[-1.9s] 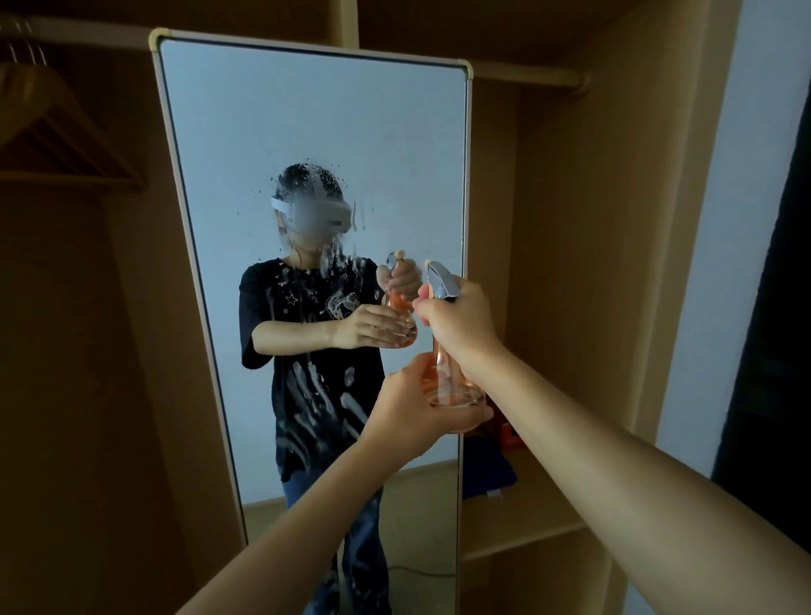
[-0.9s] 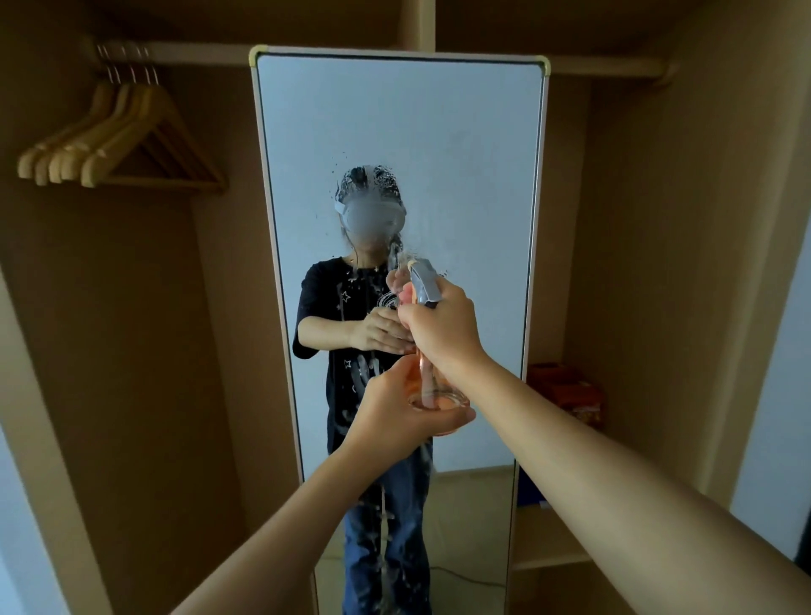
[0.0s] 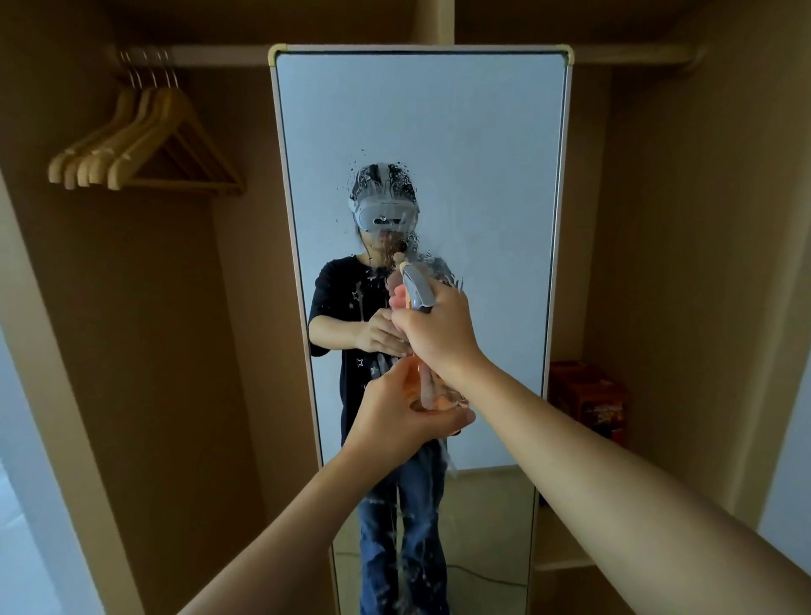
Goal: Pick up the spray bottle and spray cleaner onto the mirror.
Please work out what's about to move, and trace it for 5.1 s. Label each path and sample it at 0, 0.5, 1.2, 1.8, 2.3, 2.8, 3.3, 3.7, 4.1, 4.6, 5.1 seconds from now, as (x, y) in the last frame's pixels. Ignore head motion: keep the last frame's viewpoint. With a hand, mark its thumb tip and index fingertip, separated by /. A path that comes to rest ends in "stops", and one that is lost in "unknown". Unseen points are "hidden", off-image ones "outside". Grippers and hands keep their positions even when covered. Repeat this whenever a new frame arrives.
orange spray bottle: (432, 358) (383, 378) (371, 435) (392, 463) (424, 461) (458, 454) (499, 462) (532, 463) (551, 470) (554, 534) (554, 563)
left hand: (468, 417)/(443, 382) (423, 435)/(392, 397) (411, 496)/(380, 450) (431, 529)/(403, 477) (465, 530)/(436, 480) (499, 524)/(466, 472) (548, 533)/(510, 484) (576, 532)/(538, 479) (596, 546)/(559, 486) outside/(563, 540) outside/(560, 575)
right hand: (401, 312)/(394, 302) (350, 327)/(357, 338) (344, 380)/(341, 387) (363, 419)/(360, 396) (404, 414)/(400, 418) (430, 405)/(425, 397) (474, 412)/(470, 414) (507, 412)/(499, 401) (529, 420)/(523, 420) (523, 472)/(520, 461) (528, 507)/(528, 502)

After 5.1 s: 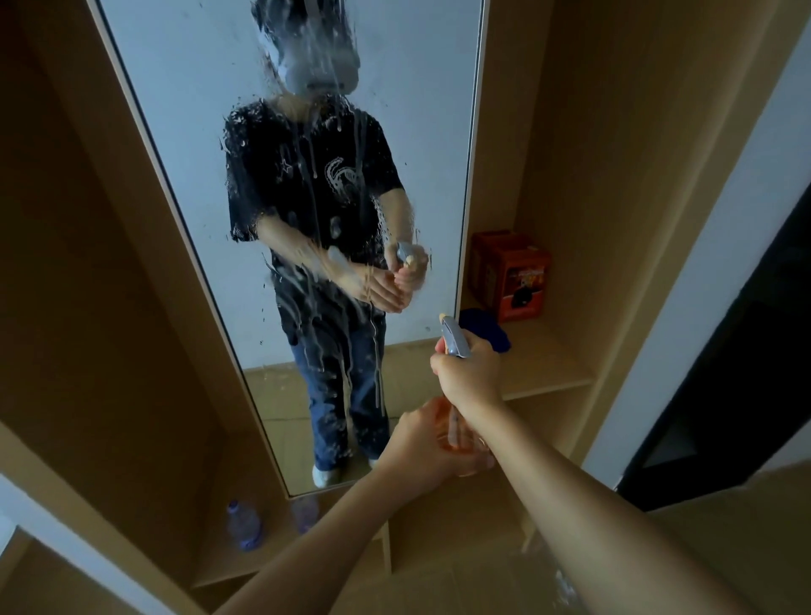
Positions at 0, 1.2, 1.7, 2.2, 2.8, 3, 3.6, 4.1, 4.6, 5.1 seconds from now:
orange spray bottle: (457, 399) (373, 409) (340, 420) (293, 437) (291, 465) (296, 478) (311, 488) (348, 482) (385, 472) (415, 476)
left hand: (491, 460)/(463, 409) (411, 469)/(387, 423) (380, 477)/(358, 432) (336, 490)/(312, 448) (325, 525)/(306, 478) (329, 536)/(309, 491) (339, 547)/(324, 503) (375, 543)/(359, 497) (411, 539)/(394, 490) (442, 538)/(423, 500)
right hand: (438, 357)/(437, 351) (347, 372)/(340, 359) (321, 382)/(314, 383) (267, 400)/(257, 396) (265, 423)/(265, 420) (270, 439)/(268, 429) (289, 442)/(286, 442) (331, 443)/(326, 443) (363, 427)/(363, 422) (398, 436)/(396, 433)

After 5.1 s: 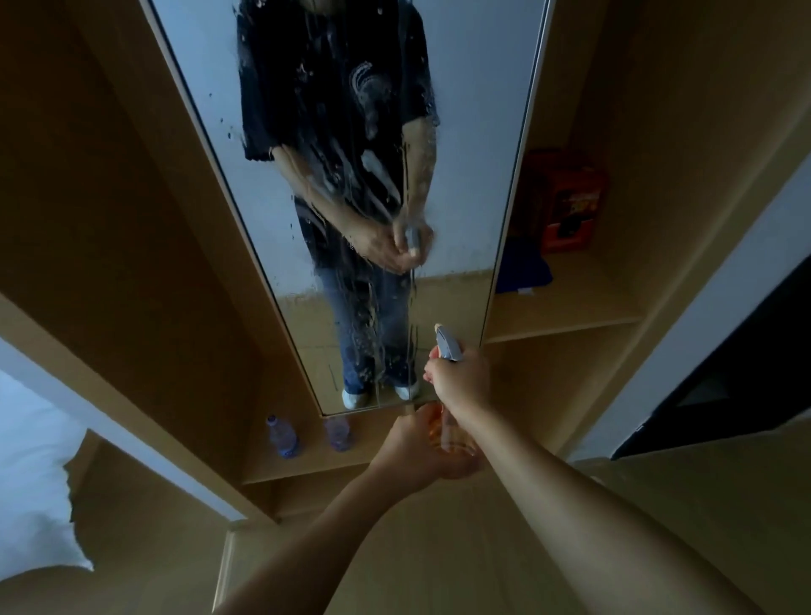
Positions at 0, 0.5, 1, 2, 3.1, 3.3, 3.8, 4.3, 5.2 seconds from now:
orange spray bottle: (450, 403) (486, 401) (493, 407) (457, 433) (379, 448) (370, 449) (355, 461) (360, 466) (413, 465)
left hand: (477, 463)/(457, 427) (514, 462)/(492, 418) (519, 470)/(494, 422) (486, 481)/(462, 444) (407, 498)/(386, 465) (399, 498)/(378, 466) (384, 503)/(363, 474) (384, 508)/(366, 477) (433, 509)/(417, 476)
right hand: (434, 364)/(431, 361) (469, 363)/(469, 359) (474, 364)/(472, 358) (436, 398)/(435, 394) (360, 418)/(356, 415) (350, 421)/(346, 418) (331, 432)/(328, 426) (348, 440)/(342, 439) (400, 437)/(396, 432)

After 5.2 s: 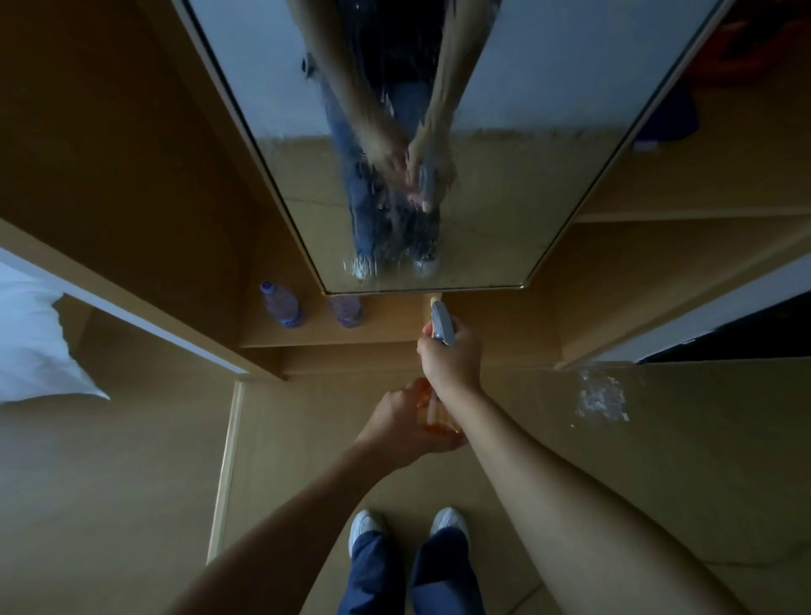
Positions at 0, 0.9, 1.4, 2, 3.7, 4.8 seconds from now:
orange spray bottle: (441, 378) (517, 387) (533, 389) (584, 354) outside hidden
left hand: (462, 436)/(443, 389) (539, 455)/(516, 404) (555, 458)/(532, 407) (598, 450)/(565, 358) outside/(803, 114) unknown
right hand: (427, 340)/(423, 335) (506, 336)/(506, 331) (525, 340)/(525, 341) (577, 321)/(574, 270) outside unknown

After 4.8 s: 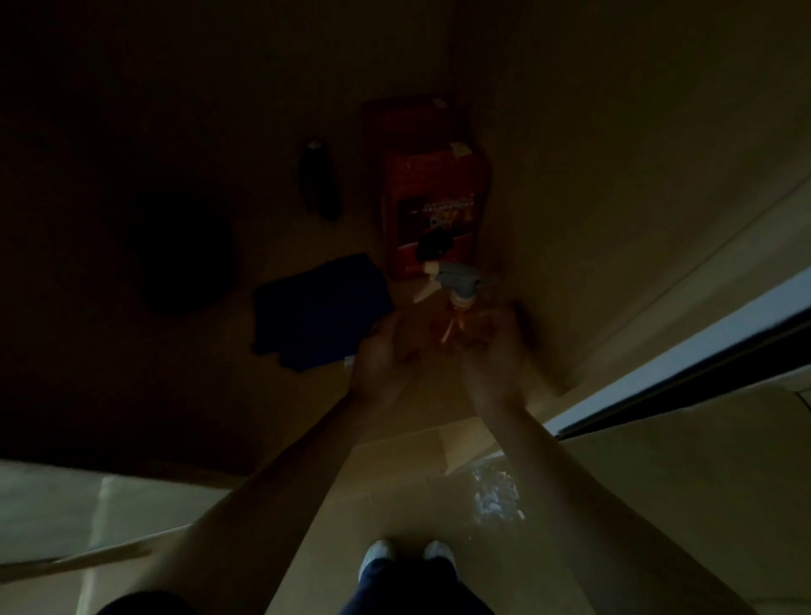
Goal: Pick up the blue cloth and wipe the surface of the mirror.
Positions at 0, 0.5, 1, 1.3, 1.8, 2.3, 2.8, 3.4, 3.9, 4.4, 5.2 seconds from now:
blue cloth: (322, 311) (321, 310) (323, 309) (325, 326) (334, 387) (339, 417) (337, 410) (343, 422) (363, 505) outside outside

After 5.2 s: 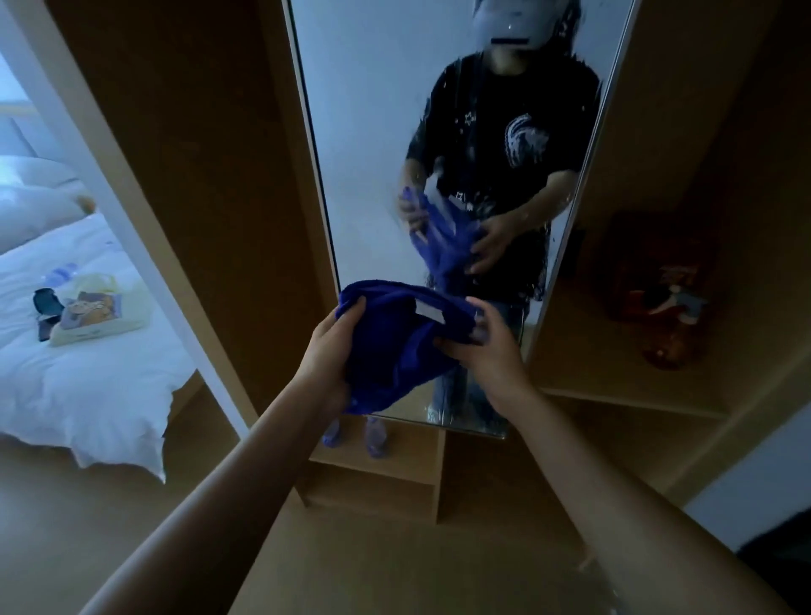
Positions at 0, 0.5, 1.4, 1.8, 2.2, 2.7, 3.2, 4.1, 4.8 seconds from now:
blue cloth: (397, 342) (419, 363) (454, 351) (416, 352) (407, 346) (434, 340) (460, 333) (404, 198) outside
left hand: (366, 300)/(377, 300) (319, 314)/(345, 320) (383, 369)/(400, 390) (320, 303)/(329, 310) (316, 301)/(316, 304) (442, 305)/(431, 302) (447, 280)/(433, 265) (367, 118)/(408, 134) outside
right hand: (433, 340)/(455, 305) (494, 290)/(479, 287) (491, 254)/(474, 258) (503, 337)/(503, 333) (532, 293)/(490, 294) (454, 285)/(414, 294) (508, 279)/(455, 272) (372, 173)/(410, 107) outside

